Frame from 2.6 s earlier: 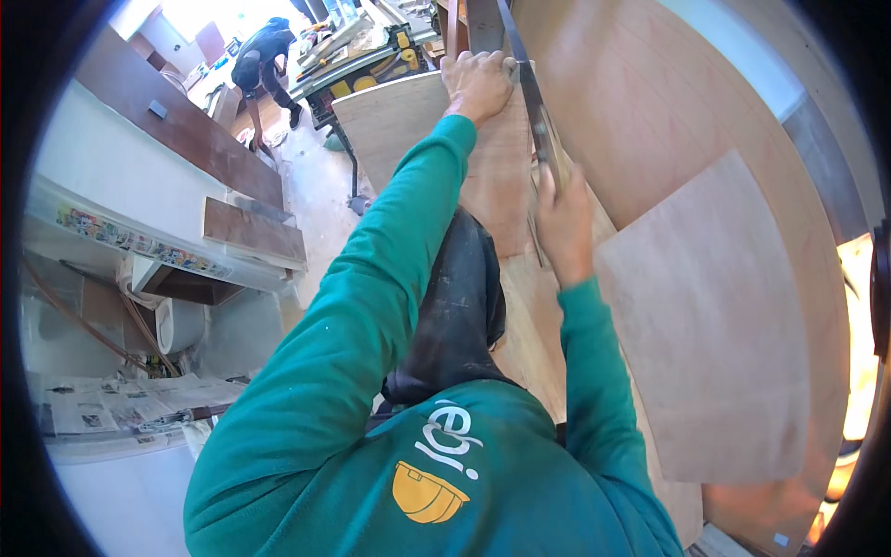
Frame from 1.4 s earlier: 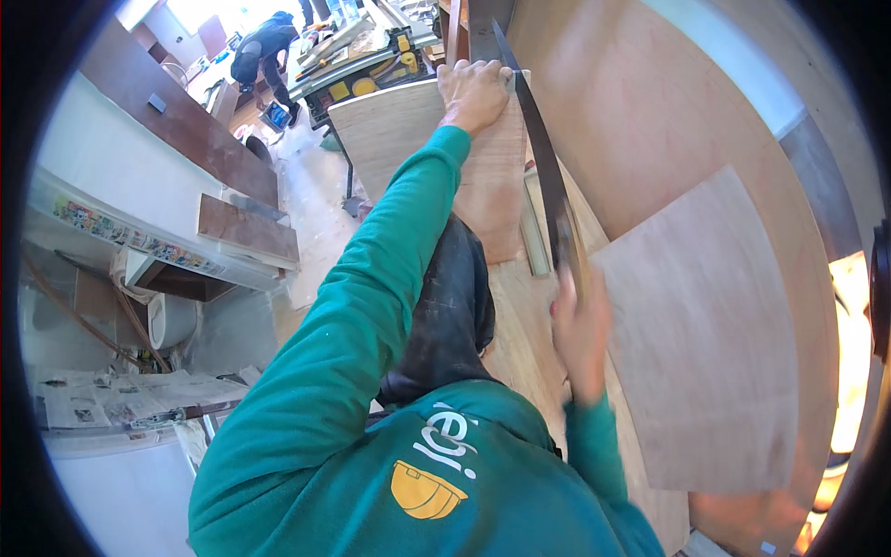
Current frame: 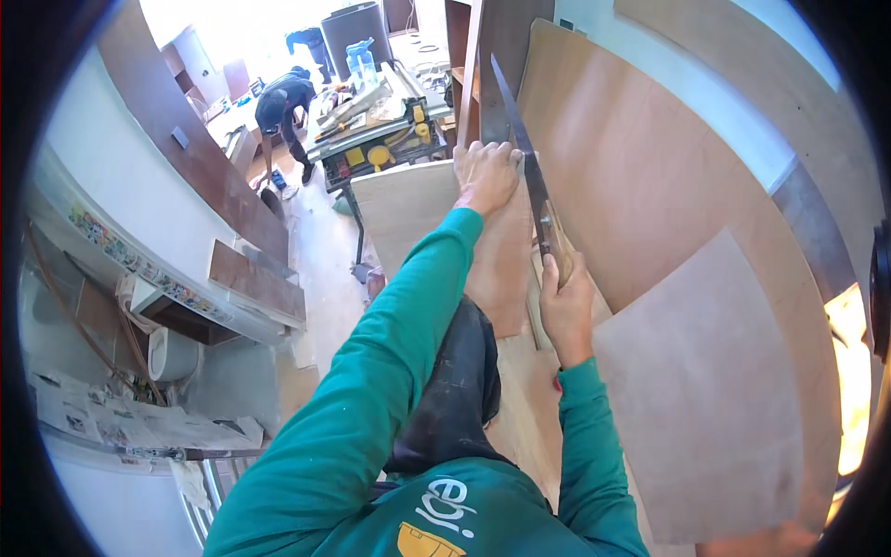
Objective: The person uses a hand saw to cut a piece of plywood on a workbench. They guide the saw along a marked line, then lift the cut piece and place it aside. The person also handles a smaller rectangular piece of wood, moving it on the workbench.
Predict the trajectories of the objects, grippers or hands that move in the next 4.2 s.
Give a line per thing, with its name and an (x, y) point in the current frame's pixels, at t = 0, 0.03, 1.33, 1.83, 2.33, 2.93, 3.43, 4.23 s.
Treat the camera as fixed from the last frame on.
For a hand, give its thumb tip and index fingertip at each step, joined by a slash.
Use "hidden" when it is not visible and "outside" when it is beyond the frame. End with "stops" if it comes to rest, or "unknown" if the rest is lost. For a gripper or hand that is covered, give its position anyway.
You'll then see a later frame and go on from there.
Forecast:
hand saw with wooden handle: (535, 181) (534, 183) (528, 198) (529, 194) (543, 278) (552, 292) stops
right hand: (550, 274)/(561, 269) (550, 258)/(561, 255) (545, 260)/(554, 255) (539, 265)/(550, 254) (560, 373)/(563, 358) (571, 407)/(577, 390) (568, 409)/(576, 392) (570, 389)/(574, 374)

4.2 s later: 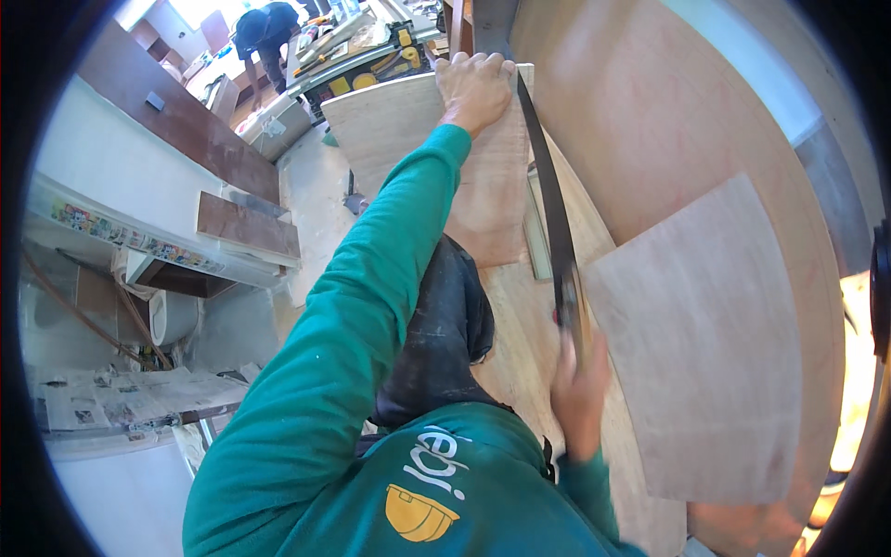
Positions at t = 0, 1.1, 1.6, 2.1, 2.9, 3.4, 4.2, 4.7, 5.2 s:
hand saw with wooden handle: (555, 216) (557, 241) (539, 165) (541, 115) (548, 209) (541, 135) (556, 243) (538, 154) (537, 126)
right hand: (570, 335)/(575, 318) (566, 374)/(579, 357) (554, 252)/(566, 241) (552, 183)/(568, 182) (558, 303)/(572, 287) (553, 198)/(568, 199) (563, 369)/(578, 350) (551, 235)/(564, 224) (545, 189)/(558, 190)

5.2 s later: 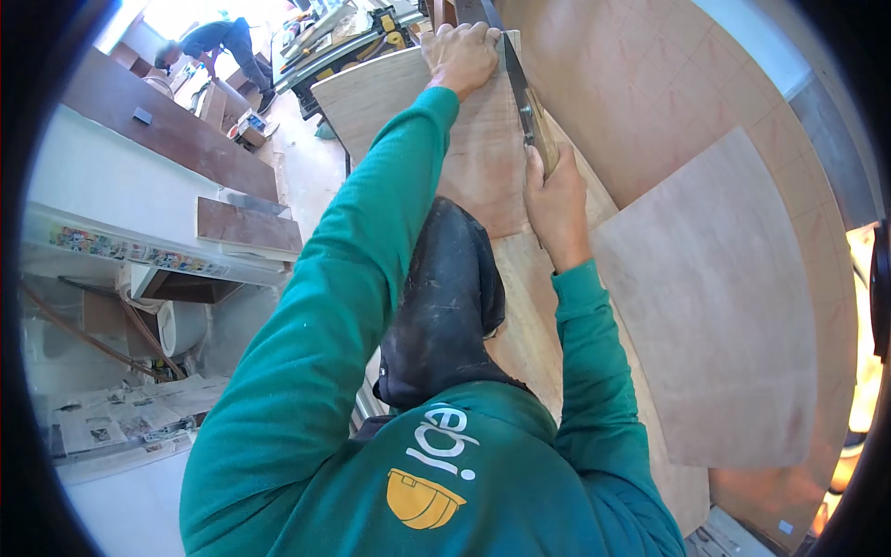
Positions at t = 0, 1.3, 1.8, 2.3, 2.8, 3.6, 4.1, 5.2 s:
hand saw with wooden handle: (519, 91) (524, 87) (532, 188) (551, 235) (535, 176) (544, 210) (539, 205) (518, 121)
left hand: (493, 32)/(485, 34) (497, 34)/(487, 35) (481, 41)/(470, 45) (482, 36)/(465, 44) (469, 38)/(464, 43) (477, 40)/(468, 47) (477, 38)/(467, 48) (480, 33)/(474, 42)
right hand: (534, 150)/(547, 152) (541, 143)/(544, 128) (556, 290)/(565, 260) (580, 364)/(586, 330) (559, 277)/(567, 246) (580, 335)/(583, 302) (578, 323)/(578, 296) (549, 177)/(552, 162)

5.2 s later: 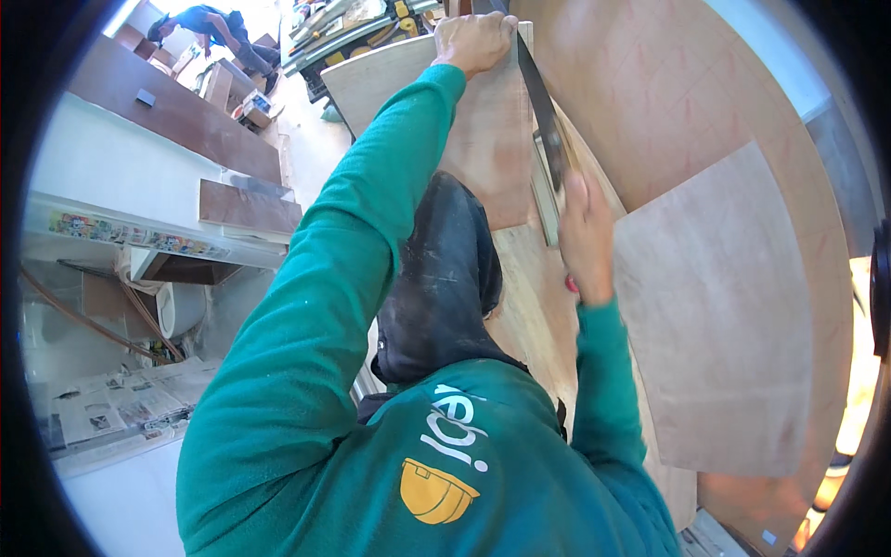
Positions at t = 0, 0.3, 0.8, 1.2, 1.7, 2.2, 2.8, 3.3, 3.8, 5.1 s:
hand saw with wooden handle: (544, 118) (564, 179) (568, 209) (541, 109) (539, 95) (558, 173) (558, 183) (562, 207) (544, 142) (565, 187)
right hand: (571, 178)/(574, 161) (598, 297)/(601, 266) (597, 328)/(598, 304) (561, 164)/(567, 151) (561, 145)/(567, 131) (583, 277)/(586, 252) (585, 297)/(589, 275) (587, 331)/(590, 306) (576, 228)/(579, 207) (598, 299)/(597, 278)

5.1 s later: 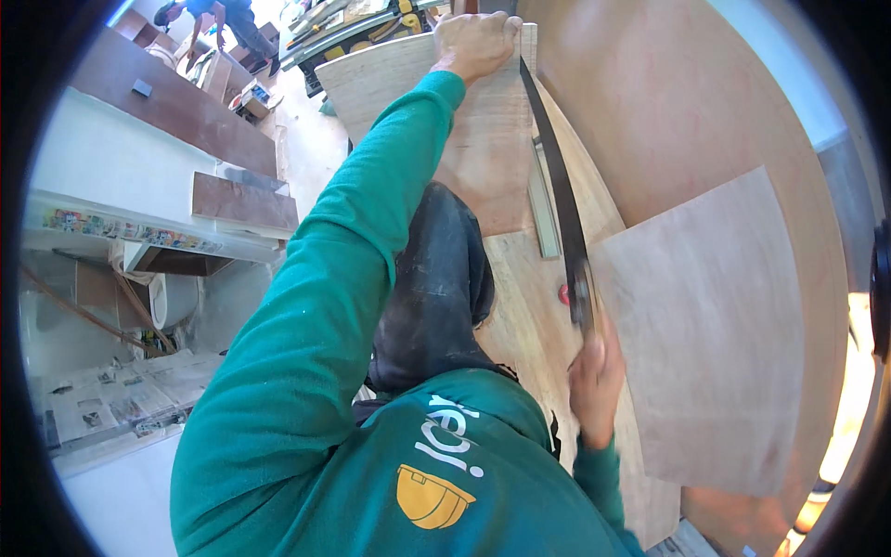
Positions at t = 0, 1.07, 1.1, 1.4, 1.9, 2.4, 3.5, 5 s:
hand saw with wooden handle: (565, 206) (548, 136) (550, 161) (555, 162) (563, 224) (539, 107) (568, 222) (549, 127)
left hand: (515, 23)/(509, 32) (517, 20)/(512, 28) (512, 20)/(505, 28) (528, 26)/(523, 33) (516, 27)/(514, 33) (542, 16)/outside (531, 28)/(541, 25) (541, 23)/(540, 22)
right hand: (590, 328)/(592, 303) (575, 227)/(576, 212) (576, 253)/(577, 237) (574, 254)/(577, 234) (581, 363)/(582, 338) (557, 142)/(554, 141) (591, 352)/(589, 325) (567, 172)/(569, 157)

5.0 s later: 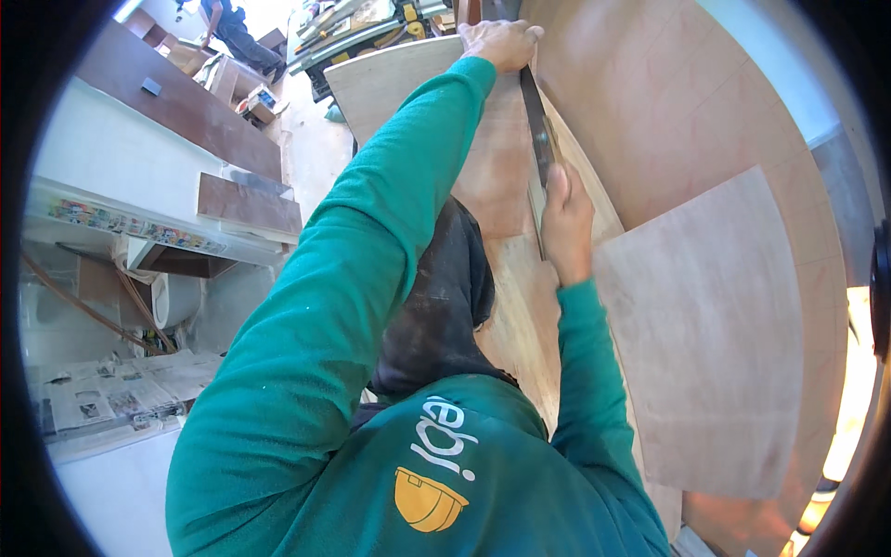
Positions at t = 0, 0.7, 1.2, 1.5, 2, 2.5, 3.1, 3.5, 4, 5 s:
hand saw with wooden handle: (539, 132) (533, 121) (533, 136) (540, 186) (531, 121) (533, 124) (534, 134) (552, 209) (538, 181) (529, 114)
left hand: (529, 34)/(529, 33) (526, 36)/(533, 34) (524, 39)/(531, 38) (510, 38)/(520, 34) (527, 32)/(525, 33) (525, 35)/(529, 37) (530, 32)/(527, 36) (520, 35)/(515, 39) (516, 33)/(513, 38) (526, 30)/(522, 35)
right hand: (557, 173)/(559, 161) (551, 164)/(551, 155) (547, 185)/(549, 175) (564, 281)/(568, 259) (547, 157)/(549, 147) (550, 164)/(550, 155) (552, 176)/(552, 171) (579, 327)/(575, 308) (566, 285)/(566, 268) (546, 141)/(545, 141)

